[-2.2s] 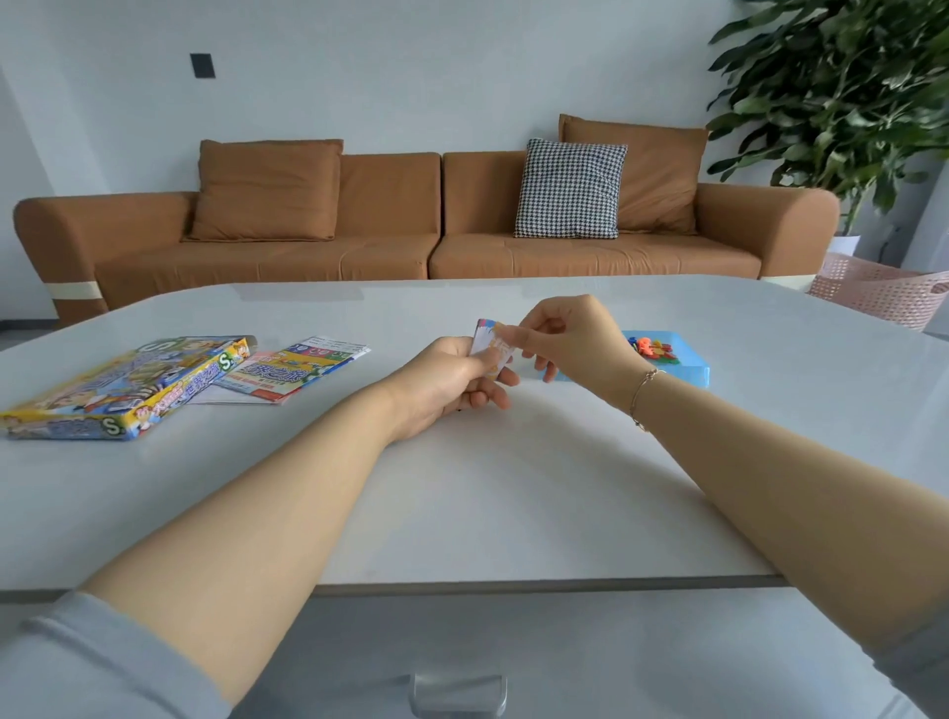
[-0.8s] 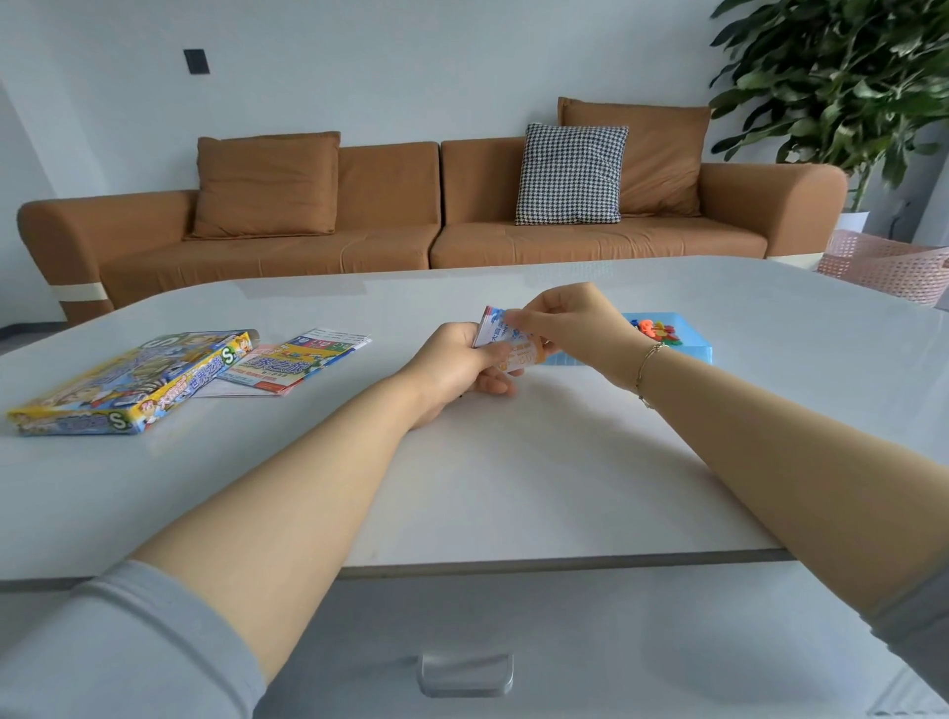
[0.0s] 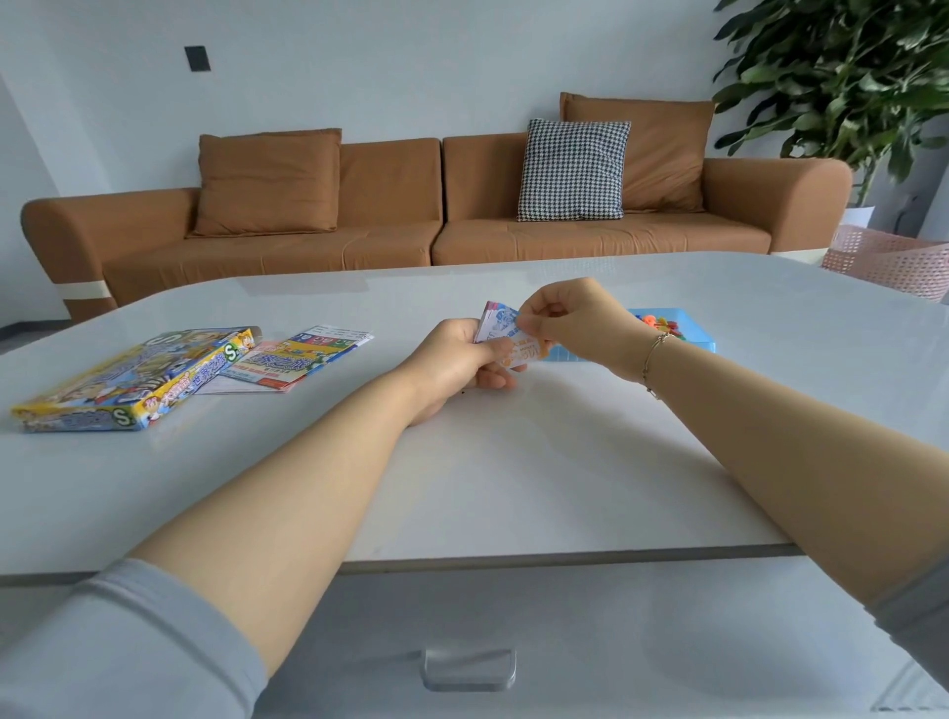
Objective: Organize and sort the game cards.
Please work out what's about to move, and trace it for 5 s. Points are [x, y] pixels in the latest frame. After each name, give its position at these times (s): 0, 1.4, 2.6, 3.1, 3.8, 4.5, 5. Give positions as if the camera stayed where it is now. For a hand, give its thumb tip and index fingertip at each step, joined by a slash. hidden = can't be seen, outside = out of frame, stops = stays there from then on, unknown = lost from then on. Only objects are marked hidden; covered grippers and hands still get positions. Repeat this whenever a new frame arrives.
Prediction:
right hand: [520, 323]/[522, 330] [496, 312]/[518, 331] [513, 322]/[519, 331] [502, 316]/[521, 337] [514, 327]/[516, 333] stops

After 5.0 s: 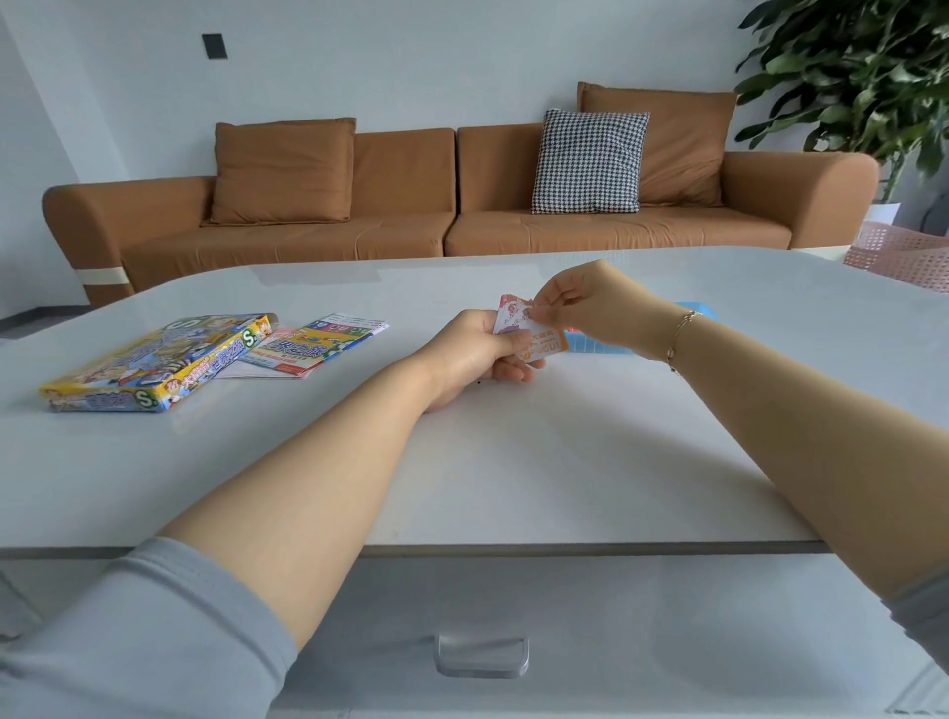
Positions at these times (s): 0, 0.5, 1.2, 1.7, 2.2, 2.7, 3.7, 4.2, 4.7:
right hand: [533, 312]/[533, 319] [528, 311]/[532, 323] [510, 303]/[532, 319] [507, 303]/[530, 321] [520, 303]/[527, 311] [518, 307]/[525, 315] [532, 311]/[526, 311] [513, 299]/[524, 313] [511, 303]/[520, 309]

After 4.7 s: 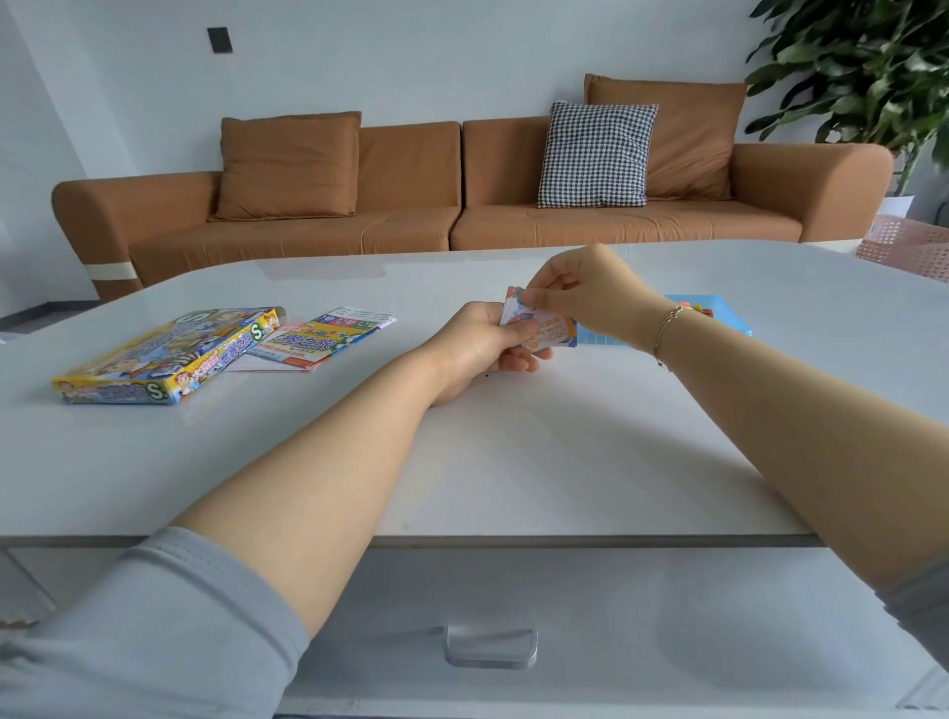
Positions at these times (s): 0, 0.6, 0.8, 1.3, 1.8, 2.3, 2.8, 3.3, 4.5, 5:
right hand: [519, 296]/[528, 302] [523, 299]/[532, 307] [531, 301]/[529, 302] [528, 301]/[530, 306] [521, 298]/[528, 305] [535, 309]/[531, 306] [517, 300]/[527, 309] [532, 300]/[526, 301] [538, 301]/[532, 303] [513, 292]/[527, 303]

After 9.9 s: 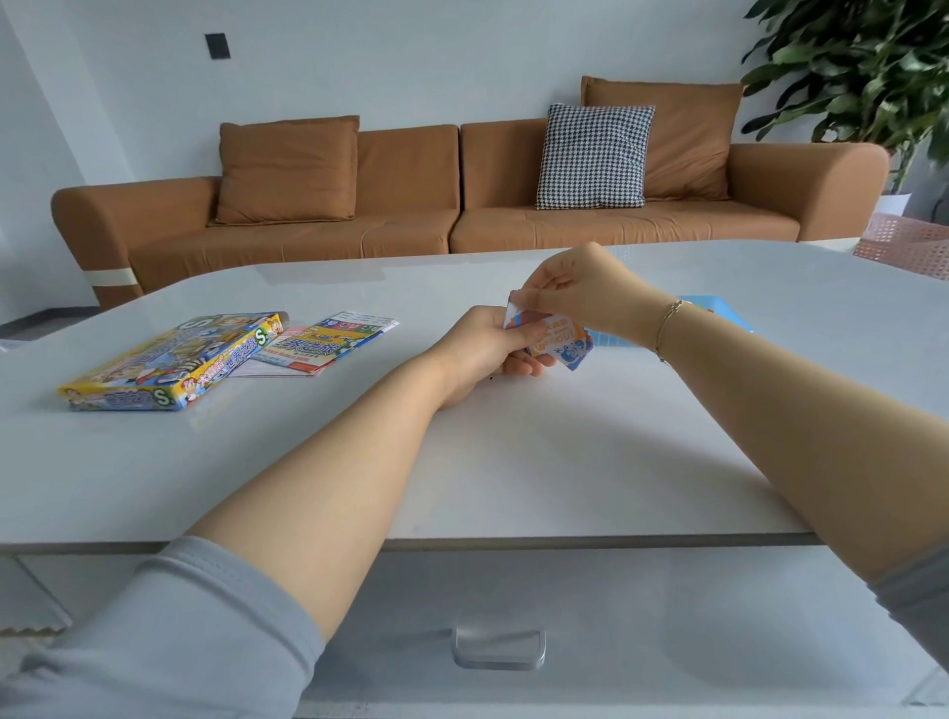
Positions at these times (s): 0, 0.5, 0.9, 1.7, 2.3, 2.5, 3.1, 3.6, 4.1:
stack of small game cards: [552, 332] [554, 334] [553, 335] [555, 337] [555, 337] [557, 338] [548, 326] [534, 304] [544, 337]
left hand: [542, 324]/[548, 334] [543, 327]/[552, 335] [543, 328]/[551, 337] [545, 327]/[549, 340] [542, 327]/[550, 339] [545, 330]/[551, 338] [542, 324]/[550, 334] [528, 306]/[535, 309] [537, 336]/[525, 349]
right hand: [518, 294]/[525, 306] [521, 294]/[524, 305] [518, 296]/[525, 307] [517, 298]/[526, 311] [512, 300]/[523, 312] [518, 302]/[524, 315] [547, 265]/[544, 281] [563, 340]/[558, 343] [590, 333]/[589, 353]

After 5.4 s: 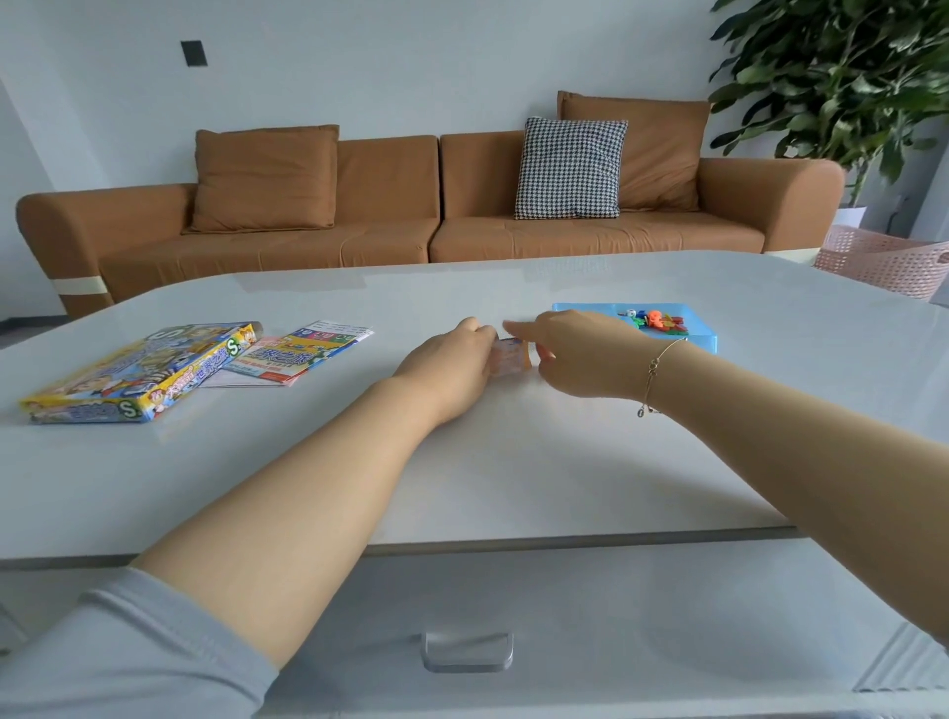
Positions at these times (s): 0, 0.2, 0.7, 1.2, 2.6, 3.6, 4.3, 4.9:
stack of small game cards: [510, 357] [510, 356] [512, 353] [507, 355] [505, 354] [443, 364] [224, 409] hidden
left hand: [485, 352]/[480, 354] [483, 352]/[481, 353] [493, 349]/[483, 349] [491, 354]/[483, 350] [484, 347]/[482, 347] [443, 373]/[443, 364] [215, 407]/[207, 412] [222, 379]/[206, 365]
right hand: [548, 354]/[509, 332] [550, 358]/[543, 366] [538, 351]/[528, 343] [530, 358]/[527, 367] [518, 350]/[518, 350] [459, 360]/[463, 356] [456, 358]/[441, 363] [460, 348]/[450, 356]

